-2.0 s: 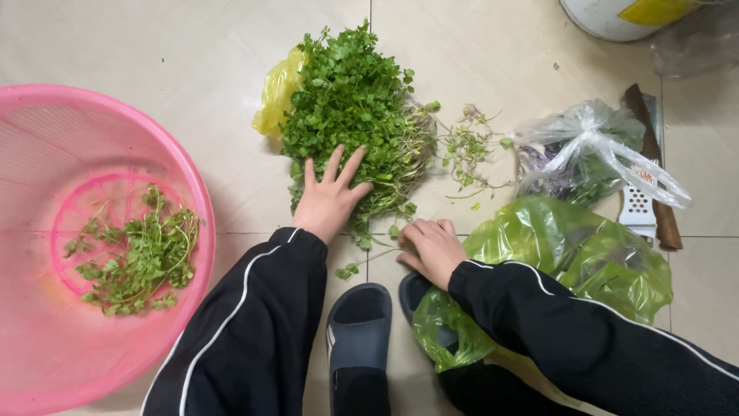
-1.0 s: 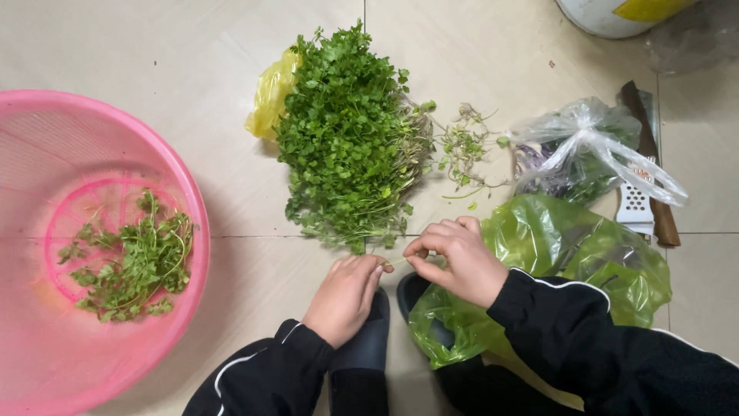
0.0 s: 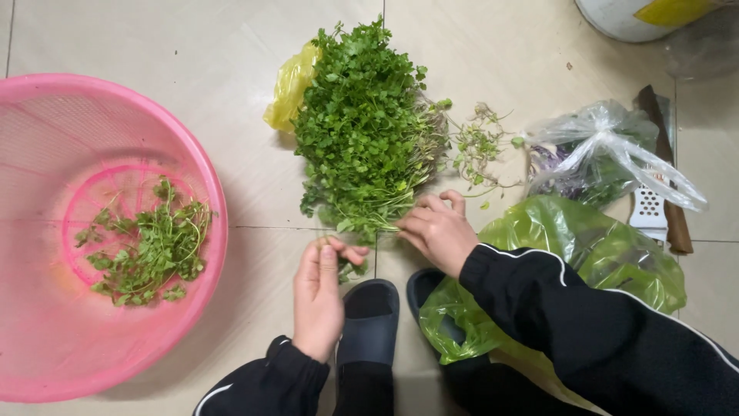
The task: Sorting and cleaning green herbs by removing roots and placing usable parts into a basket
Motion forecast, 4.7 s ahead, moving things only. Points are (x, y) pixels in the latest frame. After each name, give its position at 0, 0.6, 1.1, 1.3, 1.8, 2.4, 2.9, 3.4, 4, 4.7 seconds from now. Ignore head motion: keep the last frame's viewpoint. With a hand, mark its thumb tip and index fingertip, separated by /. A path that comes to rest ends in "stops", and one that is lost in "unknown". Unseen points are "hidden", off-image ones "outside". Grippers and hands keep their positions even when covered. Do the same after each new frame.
small cilantro sprig: (348, 266) (87, 225) hidden hidden hidden hidden hidden hidden hidden hidden
handful of long cilantro stems: (364, 221) (372, 216) (377, 234) (384, 235) (342, 212) (270, 226) (219, 242) (259, 249) (199, 218) (276, 243)
left hand: (327, 247)/(344, 250) (98, 223)/(49, 204) (389, 247)/(391, 221) (393, 241)/(389, 234) (326, 219)/(348, 211) (220, 233)/(241, 225) (99, 246)/(126, 225) (179, 219)/(209, 174) (66, 214)/(91, 197) (169, 192)/(214, 186)
right hand: (397, 235)/(395, 225) (417, 213)/(413, 200) (399, 238)/(395, 227) (398, 245)/(393, 225) (373, 213)/(365, 203) (390, 198)/(388, 197) (403, 204)/(391, 186) (386, 319)/(361, 236) (445, 265)/(417, 263) (416, 247)/(414, 213)

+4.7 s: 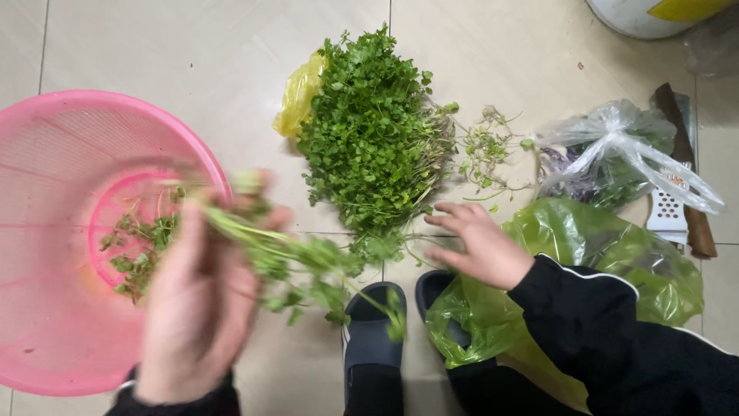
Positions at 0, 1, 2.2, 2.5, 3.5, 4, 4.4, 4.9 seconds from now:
handful of long cilantro stems: (289, 254) (409, 293) (399, 306) (396, 308) (179, 249) (179, 249) (179, 249) hidden
thin cilantro sprig: (381, 246) (381, 246) (381, 246) (381, 246) (381, 246) (414, 246) (393, 294) (375, 327)
left hand: (188, 207)/(229, 200) (409, 267)/(427, 285) (397, 258)/(414, 276) (398, 256)/(406, 275) (284, 228)/(274, 196) (412, 261)/(417, 245) (391, 250)/(404, 251) (371, 247)/(390, 247)
right hand: (429, 254)/(427, 219) (424, 251)/(428, 244) (417, 254)/(415, 244) (423, 247)/(421, 243) (450, 253)/(457, 260) (438, 249)/(443, 248) (491, 183)/(494, 173) (424, 216)/(418, 216)

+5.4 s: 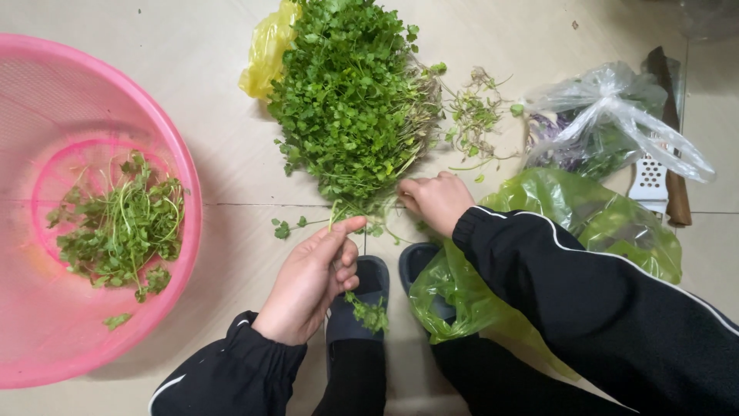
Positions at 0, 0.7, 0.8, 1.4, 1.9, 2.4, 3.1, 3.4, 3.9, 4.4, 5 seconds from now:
thin cilantro sprig: (361, 306) (357, 241) (356, 241) (320, 342) (15, 215) stops
thin cilantro sprig: (383, 202) (386, 271) (384, 277) (332, 348) (50, 218) (58, 217) (58, 217) (58, 217) hidden hidden hidden
leafy cilantro sprig: hidden hidden hidden hidden (363, 210) (380, 212) (389, 232) (391, 241) (343, 210) (336, 232) (361, 310)
pale-stemmed cilantro sprig: hidden hidden hidden hidden hidden hidden hidden hidden (383, 199) (370, 208) (390, 242)
left hand: (343, 228)/(365, 222) (368, 236)/(402, 228) (367, 239)/(403, 235) (342, 250)/(360, 271) (198, 221)/(123, 160) (359, 240)/(376, 212) (388, 239)/(392, 232) (389, 246)/(389, 242) (339, 215)/(346, 210) (330, 216)/(338, 214) (370, 237)/(387, 244)
right hand: (401, 196)/(406, 196) (408, 235)/(406, 228) (408, 230)/(409, 222) (448, 178)/(444, 183) (396, 221)/(397, 220) (384, 236)/(389, 229) (405, 232)/(402, 227) (408, 238)/(414, 234) (421, 199)/(422, 191) (402, 231)/(404, 227) (422, 224)/(405, 199)

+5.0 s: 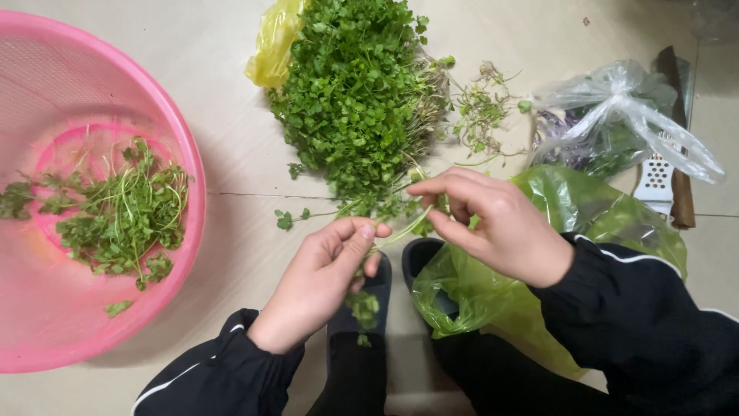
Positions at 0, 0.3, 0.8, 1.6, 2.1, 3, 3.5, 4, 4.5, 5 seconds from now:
leafy cilantro sprig: (363, 303) (349, 298) (369, 302) (155, 267) hidden hidden hidden hidden hidden hidden
pale-stemmed cilantro sprig: (395, 233) (390, 229) (388, 245) (174, 264) hidden hidden hidden hidden hidden hidden
branching cilantro sprig with yellowed leaves: hidden hidden hidden (425, 198) (440, 186) (425, 269) (403, 262) (401, 263) (399, 253) (395, 248)
left hand: (372, 230)/(389, 237) (367, 228)/(381, 239) (387, 238)/(398, 248) (113, 199)/(58, 185) (354, 258)/(326, 211) (409, 238)/(410, 213) (417, 254)/(437, 237) (413, 250)/(428, 243) (409, 251)/(426, 244) (418, 261)/(420, 245)
right hand: (426, 217)/(410, 192) (424, 207)/(420, 200) (401, 235)/(396, 225) (473, 172)/(460, 176) (499, 126)/(508, 101) (450, 214)/(435, 212) (446, 195)/(440, 164) (428, 227)/(420, 190) (426, 215)/(432, 206) (427, 219)/(433, 213)

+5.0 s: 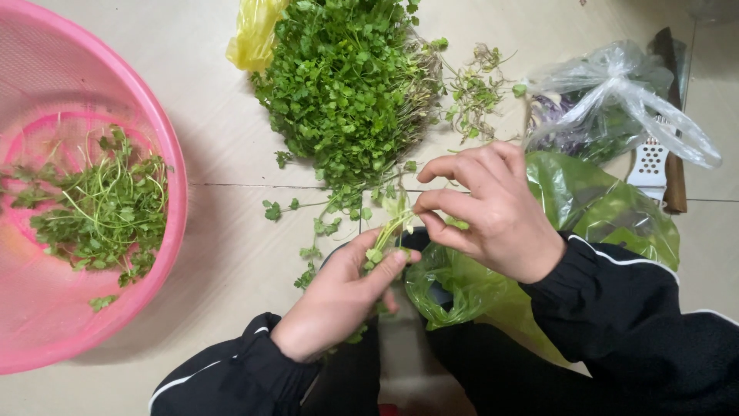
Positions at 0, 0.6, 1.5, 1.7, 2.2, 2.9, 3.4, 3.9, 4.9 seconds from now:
left hand: (408, 256)/(411, 239) (398, 253)/(411, 248) (388, 251)/(404, 265) (385, 254)/(397, 264) (386, 255)/(395, 268) (388, 256)/(405, 251) (394, 259)/(415, 255) (396, 257)/(421, 256) (392, 257)/(396, 279)
right hand: (417, 212)/(424, 206) (483, 144)/(477, 136) (399, 206)/(409, 202) (401, 210)/(410, 206) (414, 213)/(413, 214) (489, 140)/(498, 118) (411, 208)/(399, 209) (419, 221)/(406, 210) (425, 228)/(429, 222)

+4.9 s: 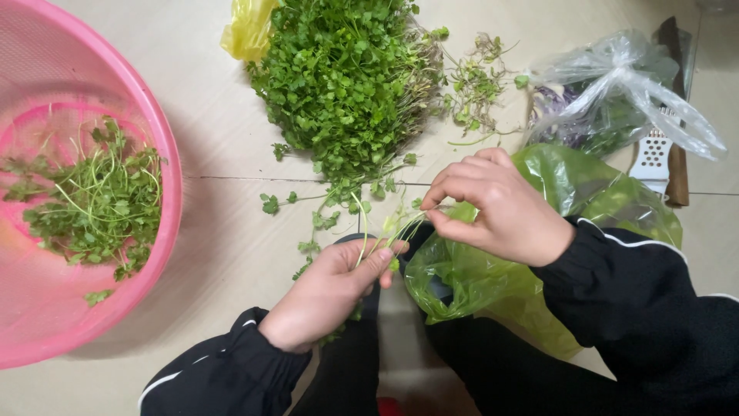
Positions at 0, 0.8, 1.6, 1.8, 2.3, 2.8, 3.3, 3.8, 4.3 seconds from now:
branching cilantro sprig with yellowed leaves: (383, 243) (379, 243) (380, 243) (378, 244) (379, 244) (373, 242) (372, 242) (371, 247) (365, 239)
left hand: (392, 250)/(397, 272) (388, 248)/(410, 249) (390, 243)/(416, 246) (388, 242)/(413, 240) (395, 252)/(415, 248) (385, 239)/(407, 225) (388, 242)/(407, 218) (395, 250)/(406, 247) (387, 242)/(400, 244)
right hand: (425, 221)/(430, 215) (449, 172)/(445, 170) (413, 226)/(409, 222) (416, 219)/(406, 214) (414, 219)/(402, 190) (410, 227)/(384, 236) (398, 243)/(401, 253) (411, 248)/(413, 250) (492, 156)/(500, 144)

